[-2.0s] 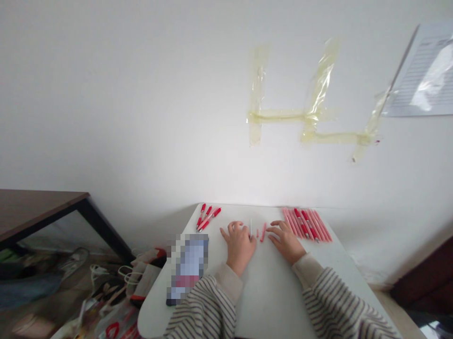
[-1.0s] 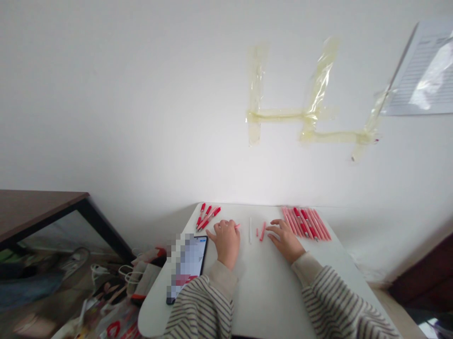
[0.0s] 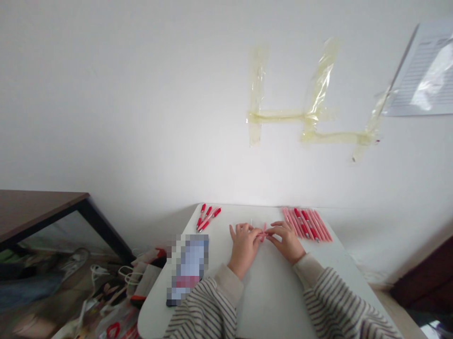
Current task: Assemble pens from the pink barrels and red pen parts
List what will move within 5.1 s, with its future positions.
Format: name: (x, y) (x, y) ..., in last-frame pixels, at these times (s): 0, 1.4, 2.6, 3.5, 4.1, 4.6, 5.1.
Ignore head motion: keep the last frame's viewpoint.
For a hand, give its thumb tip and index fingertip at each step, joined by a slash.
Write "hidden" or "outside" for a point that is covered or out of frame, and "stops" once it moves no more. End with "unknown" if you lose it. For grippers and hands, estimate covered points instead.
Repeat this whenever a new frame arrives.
left hand: (261, 237)/(263, 234) (263, 236)/(262, 233) (267, 239)/(265, 237) (265, 239)/(264, 237) (264, 236)/(265, 235) (258, 238)/(258, 235) (253, 230)/(257, 229)
right hand: (267, 235)/(264, 233) (269, 237)/(264, 234) (265, 246)/(262, 244) (265, 247)/(263, 244) (264, 245)/(263, 243) (267, 235)/(264, 232) (268, 234)/(263, 228)

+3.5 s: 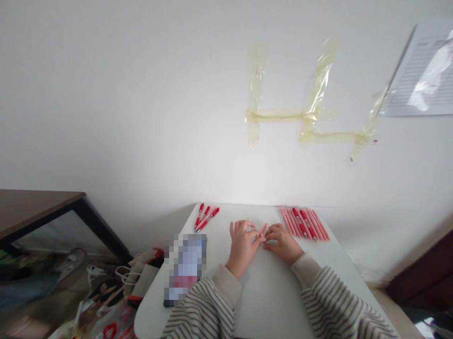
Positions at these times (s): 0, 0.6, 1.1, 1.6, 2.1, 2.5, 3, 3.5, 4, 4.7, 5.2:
pink pen barrel: (258, 235) (258, 235) (255, 234) (254, 229) (251, 228) (245, 222) (234, 224) (233, 225) (234, 225) (233, 224) hidden
left hand: (264, 238)/(263, 237) (263, 236)/(263, 235) (256, 237)/(256, 235) (252, 229)/(256, 229) (250, 225)/(254, 224) (241, 226)/(243, 223) (232, 228)/(231, 229) (232, 226)/(229, 230) (232, 226)/(230, 231) (238, 231)/(236, 229) (253, 243)/(248, 240)
right hand: (263, 246)/(261, 244) (263, 245)/(262, 242) (266, 234)/(262, 231) (266, 233)/(262, 228) (266, 232)/(262, 228) (268, 231)/(264, 228) (270, 232)/(266, 230) (269, 237)/(260, 230) (268, 237)/(261, 235) (272, 233)/(265, 232) (271, 234)/(265, 232)

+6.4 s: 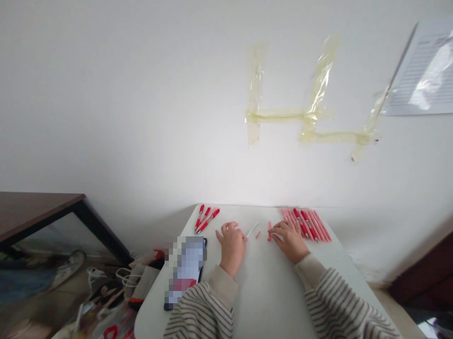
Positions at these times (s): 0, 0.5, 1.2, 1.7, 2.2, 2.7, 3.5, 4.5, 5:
pink pen barrel: hidden hidden hidden (235, 227) (238, 227) (241, 227) (248, 231) (253, 232) (236, 225)
white pen refill: (252, 230) (252, 225) (261, 234) (263, 228) (263, 226) (260, 226) (261, 230) (262, 228) (241, 220)
left hand: (244, 239)/(245, 240) (244, 235)/(245, 236) (252, 239)/(252, 240) (233, 225)/(228, 225) (234, 232)/(234, 230) (236, 231)/(237, 229) (242, 234)/(244, 231) (249, 233)/(249, 231) (231, 230)/(232, 230)
right hand: (273, 234)/(268, 232) (273, 234)/(268, 232) (272, 231)/(269, 230) (275, 228)/(273, 229) (276, 227)/(274, 227) (276, 227)/(274, 227) (274, 229)/(272, 228) (272, 231)/(269, 217) (271, 233)/(268, 225)

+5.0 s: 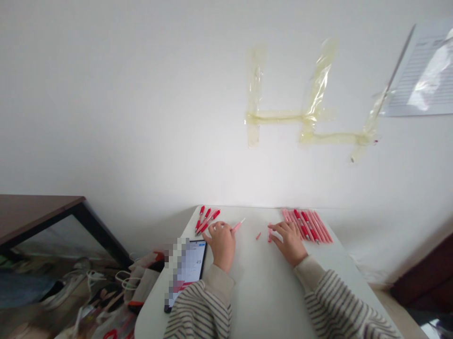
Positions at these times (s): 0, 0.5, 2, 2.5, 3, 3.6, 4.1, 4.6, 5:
left hand: (232, 232)/(232, 231) (233, 233)/(231, 232) (259, 238)/(256, 238) stops
right hand: (271, 234)/(269, 227) (269, 238)/(267, 231) (271, 238)/(268, 232) (271, 238)/(266, 234) (270, 237)/(267, 238) (272, 232)/(269, 231) (270, 233)/(267, 232) stops

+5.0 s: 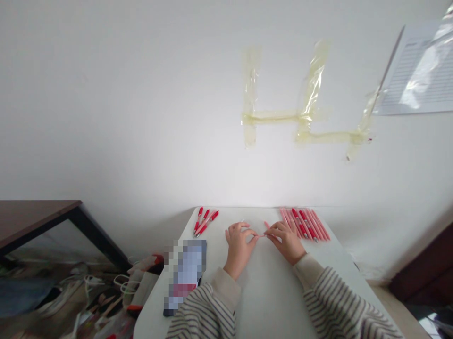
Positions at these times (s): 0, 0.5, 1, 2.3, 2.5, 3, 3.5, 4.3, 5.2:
pink pen cap with red clip: (267, 225) (267, 225) (267, 225) (267, 225) (267, 225) (271, 237) (269, 234) (265, 235) (267, 228)
left hand: (256, 238)/(258, 237) (257, 239)/(259, 238) (258, 240)/(261, 239) (257, 239)/(259, 239) (255, 239)/(256, 238) (253, 239)/(255, 237) (253, 238)/(254, 236) (256, 237)/(257, 235) (248, 237)/(250, 231)
right hand: (267, 234)/(264, 234) (269, 236)/(263, 235) (268, 236)/(264, 236) (268, 234)/(264, 231) (279, 230)/(268, 229) (275, 234)/(267, 234) (273, 232)/(270, 232) (268, 234)/(265, 233) (269, 231)/(268, 229)

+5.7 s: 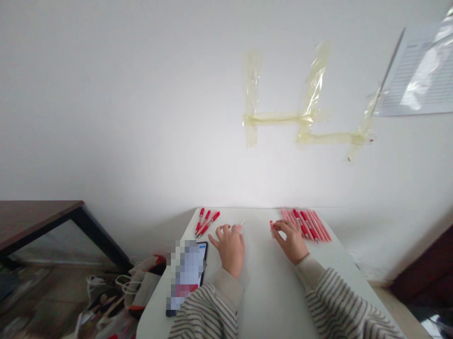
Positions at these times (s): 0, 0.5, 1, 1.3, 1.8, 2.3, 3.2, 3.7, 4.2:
white pen refill: (243, 223) (245, 228) (247, 229) (249, 230) (248, 223) (249, 224) (253, 222) (257, 226) (258, 226)

